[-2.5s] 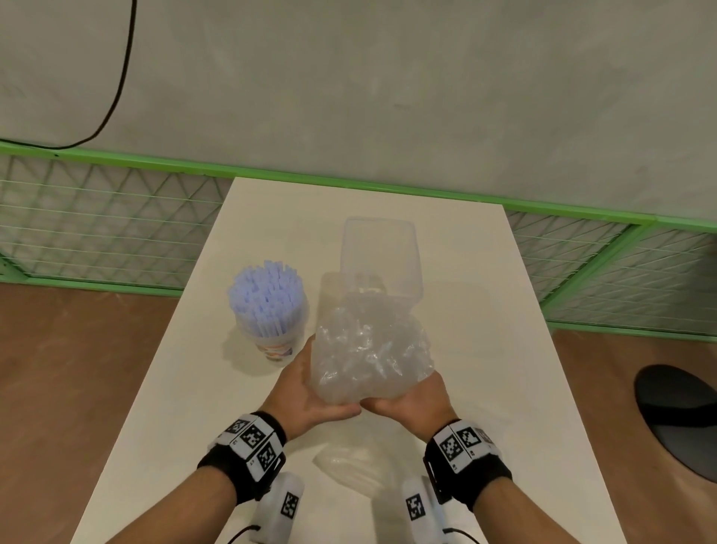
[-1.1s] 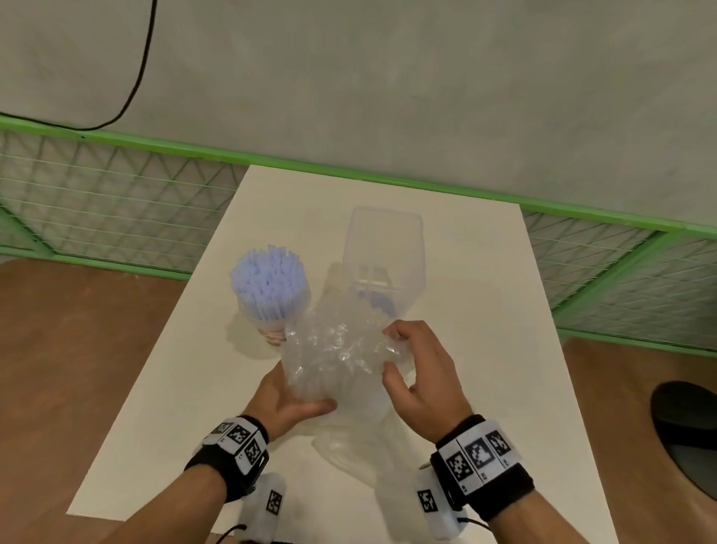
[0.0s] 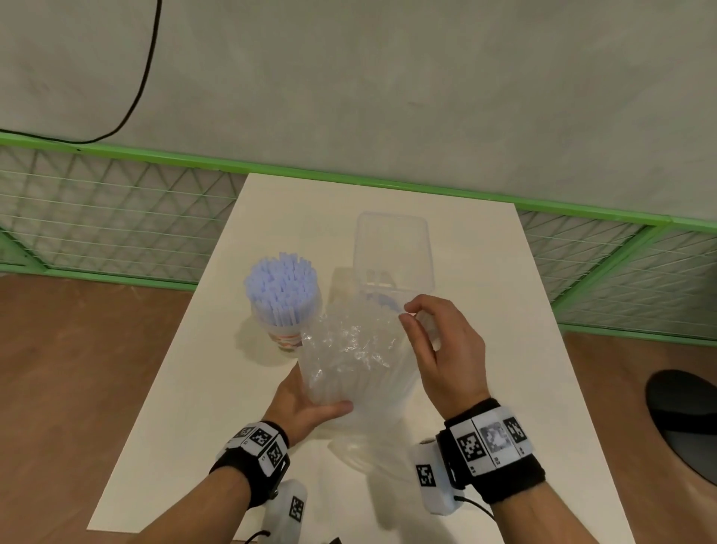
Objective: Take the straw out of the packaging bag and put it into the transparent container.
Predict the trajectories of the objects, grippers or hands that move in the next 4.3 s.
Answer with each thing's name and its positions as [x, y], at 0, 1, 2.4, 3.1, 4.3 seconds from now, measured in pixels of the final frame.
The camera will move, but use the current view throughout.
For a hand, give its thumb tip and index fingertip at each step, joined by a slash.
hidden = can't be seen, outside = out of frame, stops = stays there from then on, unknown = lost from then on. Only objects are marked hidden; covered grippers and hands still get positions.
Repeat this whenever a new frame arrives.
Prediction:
small bunch of clear straws: [410, 342] [519, 167] [373, 253] stops
small bunch of clear straws: hidden hidden hidden [399, 348] [507, 236]
right hand: [405, 316]/[406, 311] [555, 75]/[585, 63] [389, 352]/[392, 318] [388, 341]/[387, 327] [549, 154]/[586, 134]

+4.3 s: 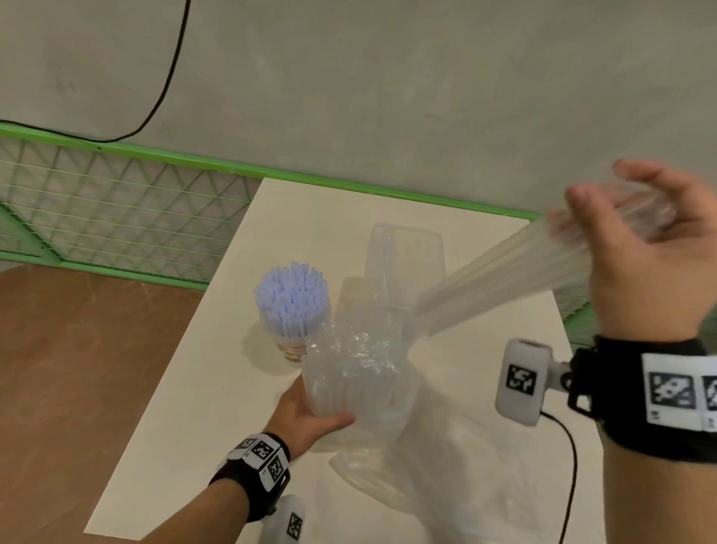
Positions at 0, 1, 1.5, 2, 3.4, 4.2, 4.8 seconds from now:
small bunch of clear straws: [532, 264] [380, 272] [380, 272] [381, 272] hidden hidden hidden
small bunch of clear straws: hidden hidden hidden hidden [401, 359] [411, 342] [424, 250]
transparent rectangular container: [406, 269] [406, 269] [394, 273] stops
right hand: [582, 182]/[623, 164] [372, 249]/[380, 224] [377, 242]/[390, 230] [387, 244]/[386, 224] [396, 352]/[391, 328] [415, 294]/[425, 274] [453, 182]/[473, 158]

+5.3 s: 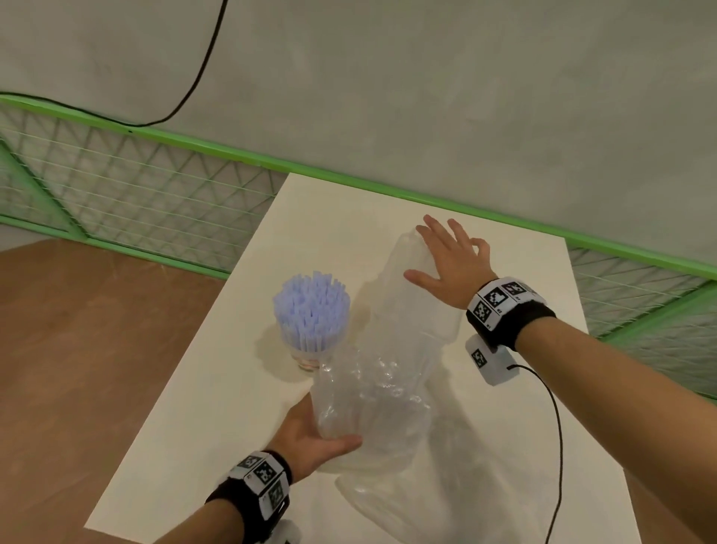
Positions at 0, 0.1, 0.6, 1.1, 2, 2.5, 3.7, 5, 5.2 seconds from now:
large bundle of clear wrapped straws: [371, 409] [371, 409] [373, 408] [375, 408] [377, 406] [371, 410] [360, 419] [367, 418] [366, 418]
right hand: [407, 268]/[421, 227] [405, 260]/[418, 220] [402, 272]/[411, 226] [401, 275]/[409, 235] [409, 265]/[411, 231] [471, 286]/[447, 279] [402, 409]/[414, 362] [426, 356]/[432, 352] [432, 344]/[444, 337]

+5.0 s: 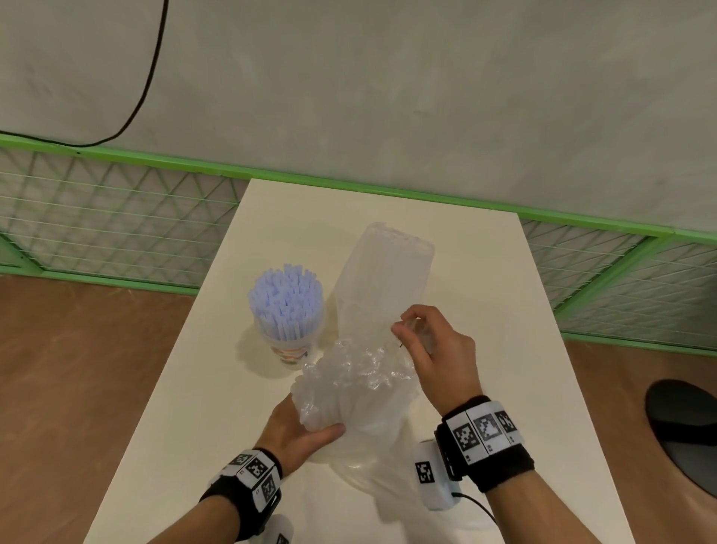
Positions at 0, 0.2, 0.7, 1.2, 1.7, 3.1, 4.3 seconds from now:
small bunch of clear straws: [411, 353] [415, 347] [447, 314] [464, 285] [503, 246] [375, 285] [374, 289]
right hand: [397, 325]/[402, 321] [400, 313]/[410, 305] [453, 245]/[473, 243] [483, 195]/[495, 209] [564, 154]/[568, 170] [355, 259]/[368, 222] [372, 244]/[361, 225]

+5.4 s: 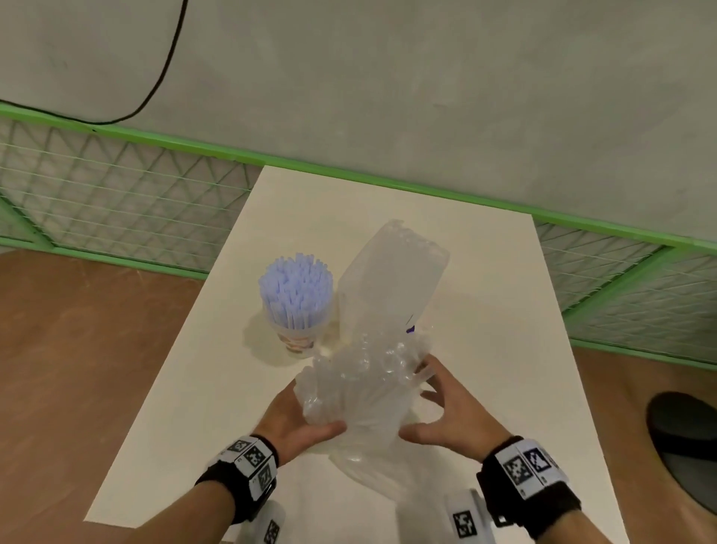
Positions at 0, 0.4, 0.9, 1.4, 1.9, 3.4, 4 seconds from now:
large bundle of clear wrapped straws: [361, 388] [353, 404] [344, 387] [341, 382] [342, 379] [326, 372] [323, 369]
left hand: [347, 428]/[328, 381] [346, 452]/[331, 355] [349, 448]/[331, 351] [352, 437]/[336, 351] [348, 435]/[338, 355] [343, 418]/[323, 362] [344, 412]/[322, 358]
right hand: [401, 431]/[403, 356] [365, 453]/[371, 351] [347, 434]/[354, 325] [346, 436]/[348, 324] [352, 426]/[349, 334] [362, 386]/[363, 367] [363, 381]/[363, 364]

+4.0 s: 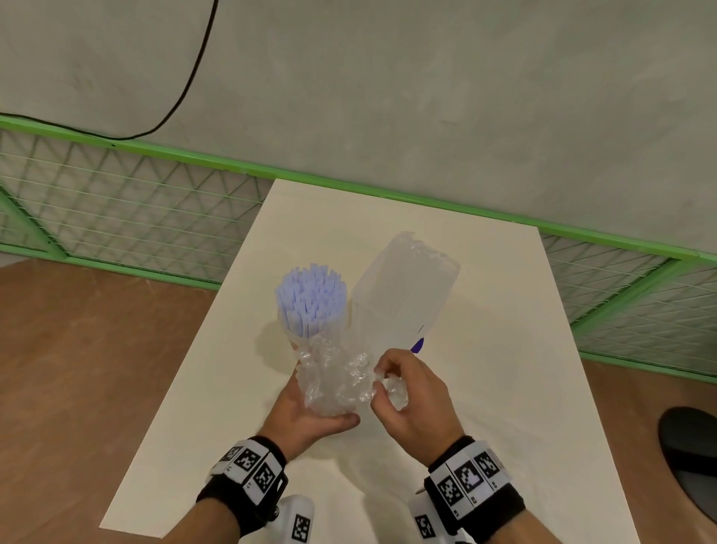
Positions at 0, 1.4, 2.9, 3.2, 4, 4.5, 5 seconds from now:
small bunch of clear straws: [394, 391] [386, 421] [394, 286] hidden hidden hidden hidden
right hand: [377, 389]/[378, 372] [345, 447]/[344, 429] [398, 277]/[397, 238] [395, 311]/[362, 280] [375, 358]/[344, 334] [361, 347]/[347, 332] [385, 354]/[357, 337]

